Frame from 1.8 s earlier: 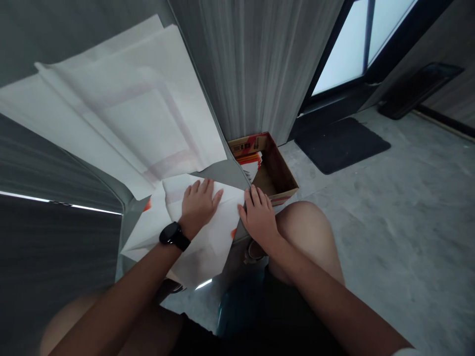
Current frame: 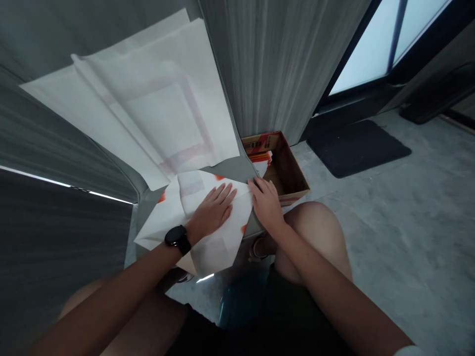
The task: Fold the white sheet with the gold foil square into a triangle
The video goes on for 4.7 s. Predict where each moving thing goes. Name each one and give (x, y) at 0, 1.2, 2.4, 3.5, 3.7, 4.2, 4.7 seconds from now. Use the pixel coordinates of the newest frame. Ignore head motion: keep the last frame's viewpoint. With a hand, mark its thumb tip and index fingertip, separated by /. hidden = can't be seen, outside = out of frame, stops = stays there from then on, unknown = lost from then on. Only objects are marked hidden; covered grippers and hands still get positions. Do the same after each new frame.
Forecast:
left hand: (230, 207)/(236, 192) (238, 206)/(238, 190) (240, 203)/(240, 188) (239, 204)/(240, 187) (239, 204)/(239, 187) (239, 204)/(239, 187) (249, 203)/(248, 188)
right hand: (253, 193)/(246, 182) (264, 194)/(258, 184) (250, 207)/(247, 195) (256, 201)/(253, 189) stops

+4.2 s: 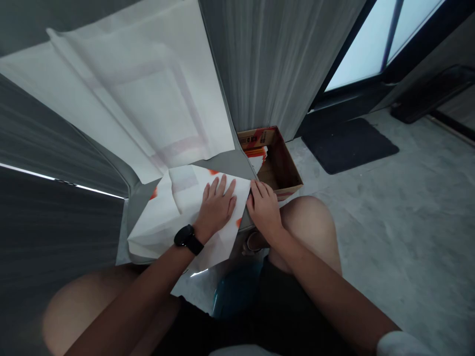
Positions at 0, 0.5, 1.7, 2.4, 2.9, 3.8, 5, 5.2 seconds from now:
left hand: (234, 197)/(234, 181) (244, 197)/(243, 181) (247, 193)/(245, 178) (101, 282)/(104, 286) (104, 272)/(146, 268) (153, 253)/(156, 250) (157, 257)/(137, 235) (160, 253)/(141, 228)
right hand: (250, 195)/(249, 182) (250, 195)/(248, 184) (255, 193)/(250, 184) (254, 230)/(250, 216) (243, 237)/(239, 221) (226, 227)/(230, 223) (225, 203)/(221, 193) (225, 202)/(222, 194)

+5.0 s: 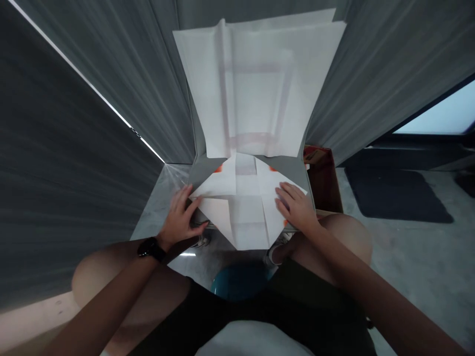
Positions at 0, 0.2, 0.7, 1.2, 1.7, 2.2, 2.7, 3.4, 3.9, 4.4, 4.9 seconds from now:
white paper sheet with gold foil square: (248, 198) (248, 197) (249, 196) (244, 199) (235, 214) (242, 219) (273, 196) (244, 183) (250, 186) (250, 191) (252, 195)
left hand: (205, 221)/(204, 196) (208, 219)/(206, 192) (212, 204)/(216, 190) (270, 177)/(274, 174) (280, 190)/(274, 180) (282, 187)/(275, 182) (277, 126)/(271, 123) (237, 126)/(236, 136) (244, 134)/(243, 136) (245, 136)/(243, 139) (247, 137)/(246, 140)
right hand: (277, 199)/(273, 190) (277, 199)/(275, 191) (277, 199)/(273, 191) (295, 200)/(293, 192) (289, 200)/(293, 201) (292, 197)/(290, 196) (289, 117)/(292, 128) (248, 128)/(249, 142) (255, 135)/(256, 145) (255, 137)/(259, 147) (263, 145)/(268, 154)

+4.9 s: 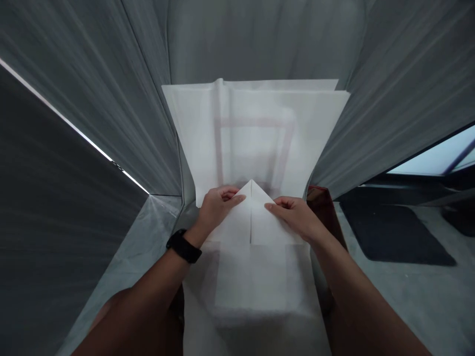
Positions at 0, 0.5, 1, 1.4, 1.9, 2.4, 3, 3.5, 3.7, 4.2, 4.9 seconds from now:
white paper sheet with gold foil square: (252, 269) (249, 266) (254, 266) (253, 263) (253, 256) (252, 255) (261, 267) (263, 269) (263, 269) (267, 273) (267, 267)
left hand: (245, 196)/(243, 196) (240, 193)/(237, 195) (243, 193)/(239, 195) (234, 187)/(230, 189) (224, 180)/(219, 181) (223, 178)/(219, 179) (264, 193)/(259, 192) (261, 194)/(255, 201) (251, 197)/(243, 214) (250, 208)/(243, 217) (243, 212)/(232, 222)
right hand: (264, 204)/(270, 212) (260, 201)/(265, 210) (268, 197)/(270, 211) (273, 200)/(272, 208) (277, 198)/(275, 207) unknown

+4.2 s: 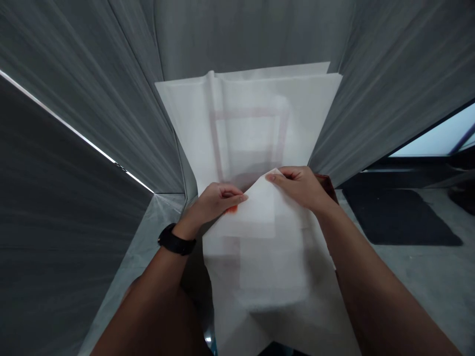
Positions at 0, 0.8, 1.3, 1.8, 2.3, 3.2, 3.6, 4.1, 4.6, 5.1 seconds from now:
white paper sheet with gold foil square: (269, 257) (269, 253) (264, 253) (265, 246) (261, 242) (256, 252) (251, 243) (252, 241) (251, 241) (251, 259)
left hand: (248, 197)/(242, 206) (242, 201)/(233, 211) (235, 203)/(210, 213) (226, 201)/(222, 209) (219, 204)/(218, 207) unknown
right hand: (268, 175)/(270, 185) (275, 169)/(279, 180) (279, 167)/(281, 178) (283, 166)/(284, 176) (278, 169)/(276, 173) (342, 339)/(326, 324) (296, 311)/(286, 291) (279, 323)/(264, 306) (276, 315)/(260, 303) (298, 299)/(297, 272)

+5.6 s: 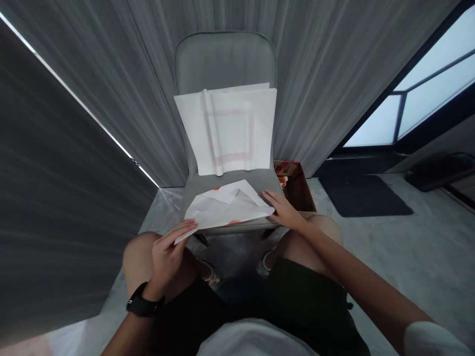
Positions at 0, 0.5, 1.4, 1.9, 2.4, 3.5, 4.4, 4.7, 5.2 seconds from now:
white paper sheet with gold foil square: (226, 205) (212, 209) (212, 184) (245, 209) (249, 219) (241, 210) (236, 208) (239, 209) (240, 205)
left hand: (189, 231)/(195, 228) (163, 228)/(167, 227) (137, 170)/(136, 171) (218, 175)/(220, 176) (236, 182)/(237, 178) (226, 244)/(236, 232) (213, 233)/(222, 225) (211, 232)/(219, 224) (208, 219)/(210, 221)
right hand: (266, 212)/(261, 193) (247, 195)/(240, 185) unknown

